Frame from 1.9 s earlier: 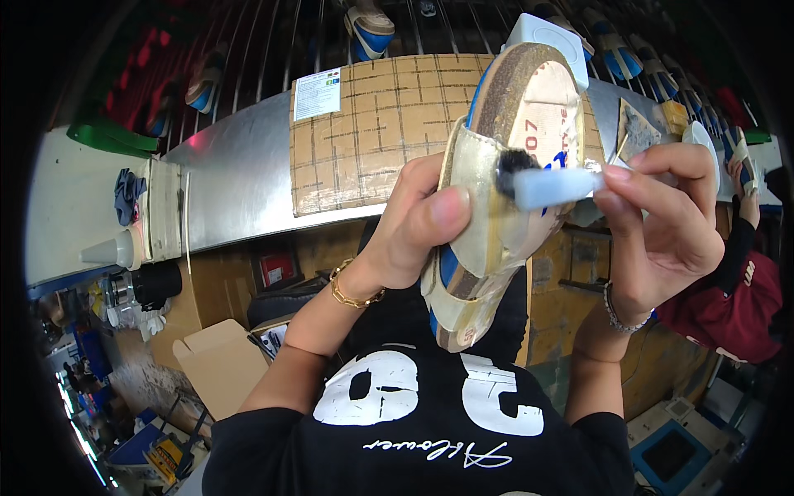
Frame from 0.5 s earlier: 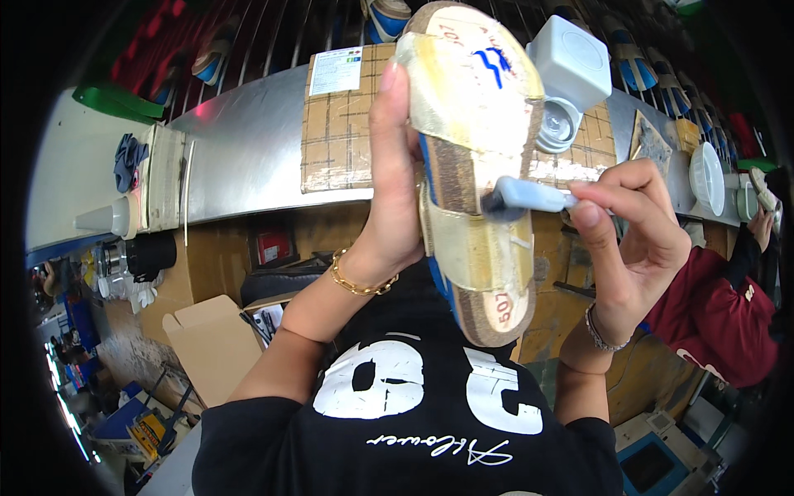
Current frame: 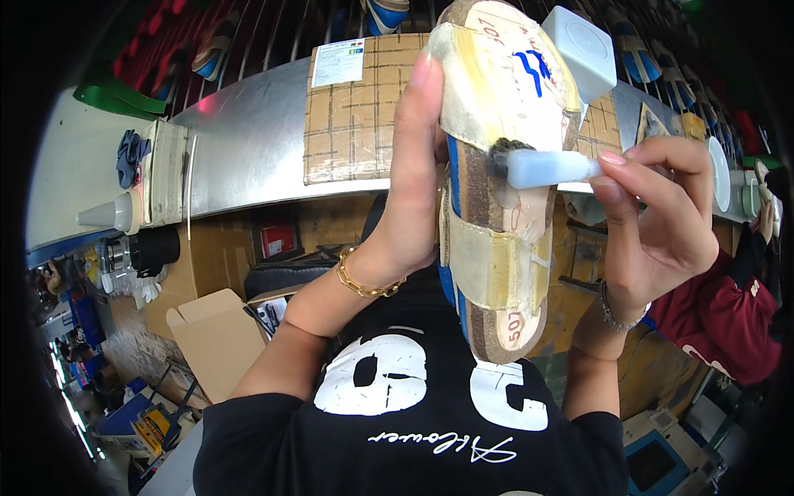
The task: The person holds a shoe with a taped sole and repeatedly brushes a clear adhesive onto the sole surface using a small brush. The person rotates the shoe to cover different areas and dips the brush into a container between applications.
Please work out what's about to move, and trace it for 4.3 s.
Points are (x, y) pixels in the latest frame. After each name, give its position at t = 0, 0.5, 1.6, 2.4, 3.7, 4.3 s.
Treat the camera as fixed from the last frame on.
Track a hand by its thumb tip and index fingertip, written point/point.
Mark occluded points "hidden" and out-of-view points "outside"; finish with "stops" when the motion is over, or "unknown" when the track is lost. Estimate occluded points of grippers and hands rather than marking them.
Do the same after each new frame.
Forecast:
small pale-blue glue brush: (564, 167) (551, 227) (520, 253) (523, 303) (533, 46) (531, 151)
cream-strap sandal on blue last: (500, 180) (494, 187) (375, 132) (456, 154) (449, 153) (246, 32)
left hand: (406, 44)/(526, 63) (331, 55)/(518, 52) (211, 147)/(278, 57) (374, 50)/(434, 27) (381, 60)/(463, 73) (225, 37)/(257, 23)
right hand: (592, 174)/(606, 151) (582, 226)/(586, 193) (542, 263)/(552, 236) (551, 279)/(549, 262) (569, 64)/(566, 54) (545, 161)/(548, 145)

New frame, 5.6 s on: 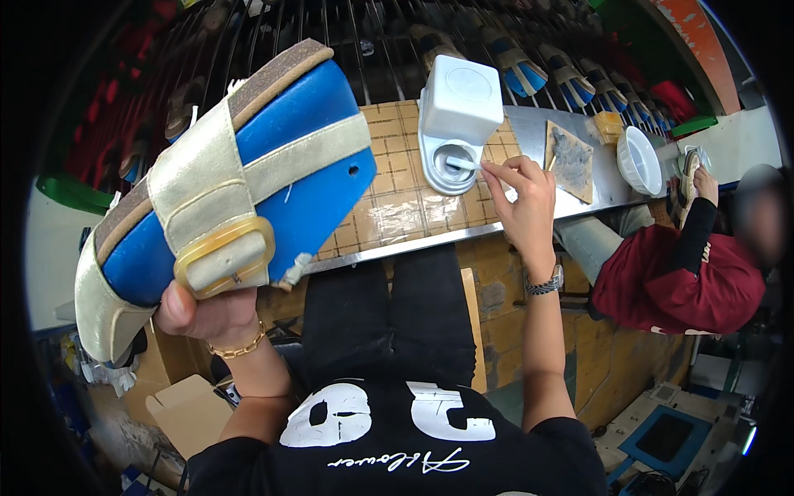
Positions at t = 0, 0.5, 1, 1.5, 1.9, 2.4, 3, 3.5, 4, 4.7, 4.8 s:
small pale-blue glue brush: (469, 165) (487, 156) (453, 195) (478, 210) (469, 258) (451, 297) (454, 251) (451, 309) (455, 292) (427, 230) (425, 233)
cream-strap sandal on blue last: (230, 198) (329, 270) (403, 266) (409, 278) (401, 283) (364, 258) (373, 269) (361, 269) (363, 271) (362, 267) (356, 261)
left hand: (144, 306)/(173, 186) (354, 255)/(278, 190) (381, 270)/(330, 187) (371, 269)/(338, 176) (358, 250)/(347, 172) (269, 231)/(289, 160) (336, 262)/(285, 173) (327, 253)/(270, 167) (321, 256)/(259, 177) (361, 226)/(290, 172) (357, 222)/(283, 173)
right hand: (491, 174)/(491, 163) (508, 170)/(504, 158) (489, 205)/(487, 183) (514, 214)/(512, 192) (503, 250)/(498, 226) (487, 275)/(476, 252) (489, 243)/(483, 220) (484, 297)/(475, 274) (487, 279)/(481, 257) (475, 247)/(465, 229) (468, 253)/(461, 234)

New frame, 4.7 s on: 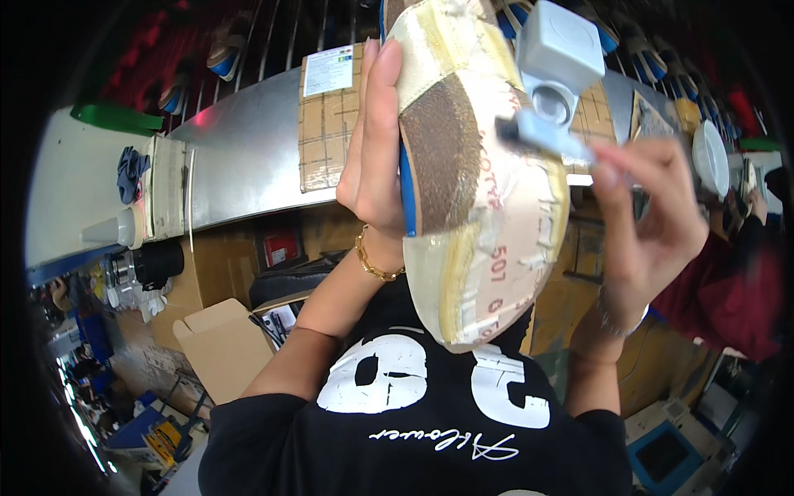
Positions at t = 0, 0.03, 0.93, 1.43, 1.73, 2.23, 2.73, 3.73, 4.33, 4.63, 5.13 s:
small pale-blue glue brush: (555, 140) (551, 144) (534, 250) (527, 297) (531, 323) (501, 273) (476, 296) (513, 268) (567, 105) (571, 120) (557, 151)
cream-strap sandal on blue last: (475, 167) (470, 160) (481, 158) (483, 166) (473, 162) (448, 121) (436, 142) (424, 181) (371, 137) (399, 137) (507, 166)
left hand: (473, 126)/(399, 55) (470, 121)/(391, 55) (473, 105)/(398, 44) (474, 108)/(430, 32) (460, 113)/(408, 42) (441, 89)/(356, 31) (435, 106)/(392, 41) (454, 129)/(441, 63) (292, 72)/(434, 63) (323, 86)/(423, 87) (447, 118)/(510, 130)
right hand: (602, 171)/(597, 148) (593, 176)/(592, 153) (553, 249)/(566, 214) (549, 286)/(559, 259) (555, 293)/(564, 267) (544, 297)/(535, 268) (528, 275)/(514, 258) (535, 263)/(538, 236) (589, 116)/(591, 112) (587, 123)/(578, 132) (596, 155)/(607, 133)

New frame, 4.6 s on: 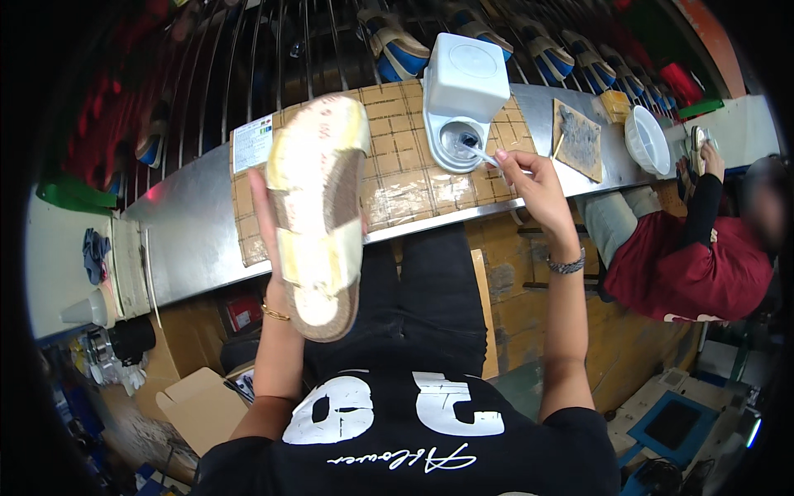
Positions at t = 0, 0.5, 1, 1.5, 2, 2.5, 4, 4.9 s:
small pale-blue glue brush: (484, 155) (442, 212) (470, 194) (477, 246) (474, 258) (457, 157) (433, 274) (441, 265)
cream-strap sandal on blue last: (318, 213) (405, 232) (417, 238) (419, 246) (417, 255) (403, 257) (372, 250) (292, 209)
left hand: (243, 178)/(334, 159) (334, 209)/(411, 190) (359, 279)/(421, 219) (345, 267)/(422, 210) (335, 221)/(438, 188) (313, 185)/(407, 153) (261, 180)/(377, 139) (149, 220)/(210, 126)
right hand: (499, 154)/(494, 163) (483, 204)/(486, 183) (512, 198)/(517, 172) (506, 235)/(509, 206) (509, 248)/(509, 218) (495, 184)/(487, 160) (472, 262)/(458, 232) (461, 275)/(461, 249)

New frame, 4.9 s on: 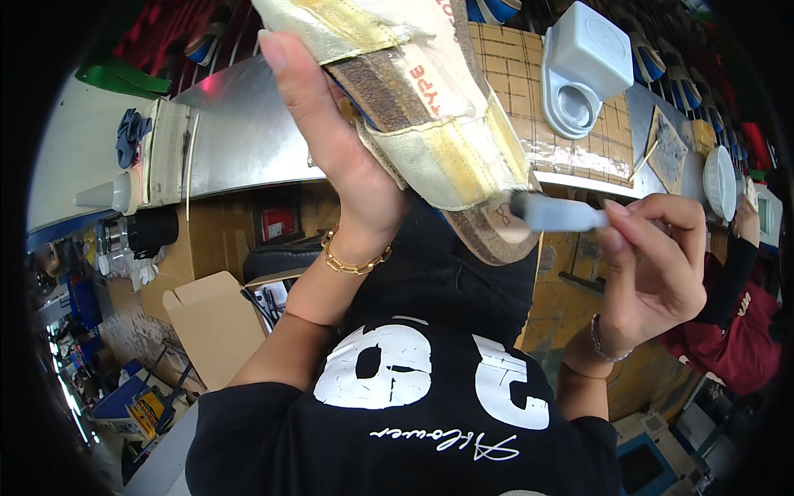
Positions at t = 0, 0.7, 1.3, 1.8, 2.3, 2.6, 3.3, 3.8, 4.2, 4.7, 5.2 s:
small pale-blue glue brush: (568, 216) (552, 220) (542, 238) (529, 306) (516, 263) (527, 301) (504, 327) (497, 69) (588, 128) (561, 122) (625, 147)
cream-strap sandal on blue last: (424, 99) (432, 108) (470, 134) (450, 112) (466, 137) (484, 159) (475, 148) (426, 121) outside outside outside
cream-strap sandal on blue last: (494, 10) (494, 10) (494, 10) (494, 10) (494, 10) (494, 10) (494, 10) (494, 10) (494, 10) (494, 10) outside
left hand: (231, 56)/outside (310, 107)/(334, 28) (392, 86)/(373, 14) (344, 61)/(344, 5) (399, 42)/outside (428, 25)/(453, 1) (410, 20)/(488, 37) (356, 47)/(429, 47) outside outside outside
right hand: (579, 233)/(602, 205) (573, 223)/(588, 194) (581, 238)/(584, 205) (563, 276)/(561, 245) (557, 264)/(552, 250) (554, 264)/(553, 248) (536, 294)/(535, 272) (541, 95)/(541, 70) (593, 144)/(600, 132) (561, 141)/(558, 124) (628, 164)/(630, 147)

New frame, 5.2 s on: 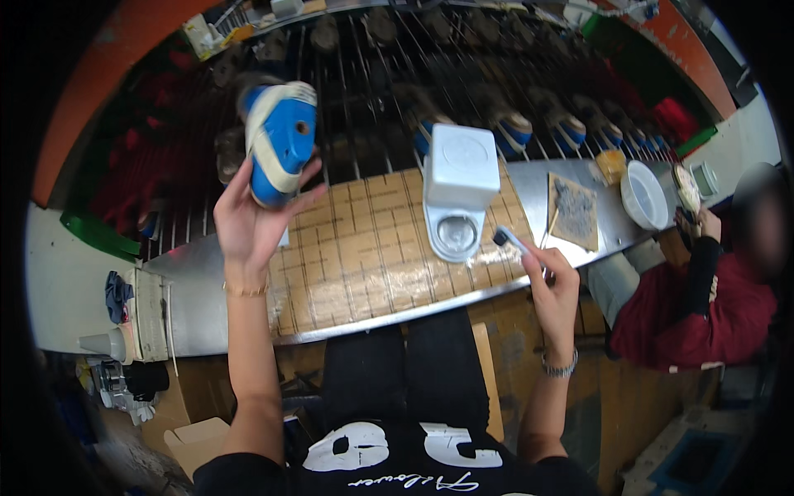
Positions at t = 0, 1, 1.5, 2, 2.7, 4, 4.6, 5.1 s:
small pale-blue glue brush: (516, 244) (483, 232) (447, 296) (464, 279) (464, 337) (438, 383) (422, 346) (415, 371)
cream-strap sandal on blue last: (279, 136) (331, 329) (412, 323) (425, 332) (419, 336) (378, 340) (360, 320) (367, 329)
left hand: (233, 154)/(283, 137) (357, 319)/(287, 263) (403, 313)/(364, 276) (386, 328)/(380, 293) (382, 331)/(356, 286) (372, 304)/(302, 277) (365, 288)/(286, 246) (369, 291)/(287, 247)
right hand: (523, 259)/(521, 241) (498, 238)/(495, 238) (482, 297)/(481, 281) (508, 279)/(502, 264) (498, 308)/(491, 290) (462, 377)/(455, 361) (449, 345)/(444, 328) (441, 367)/(430, 356)

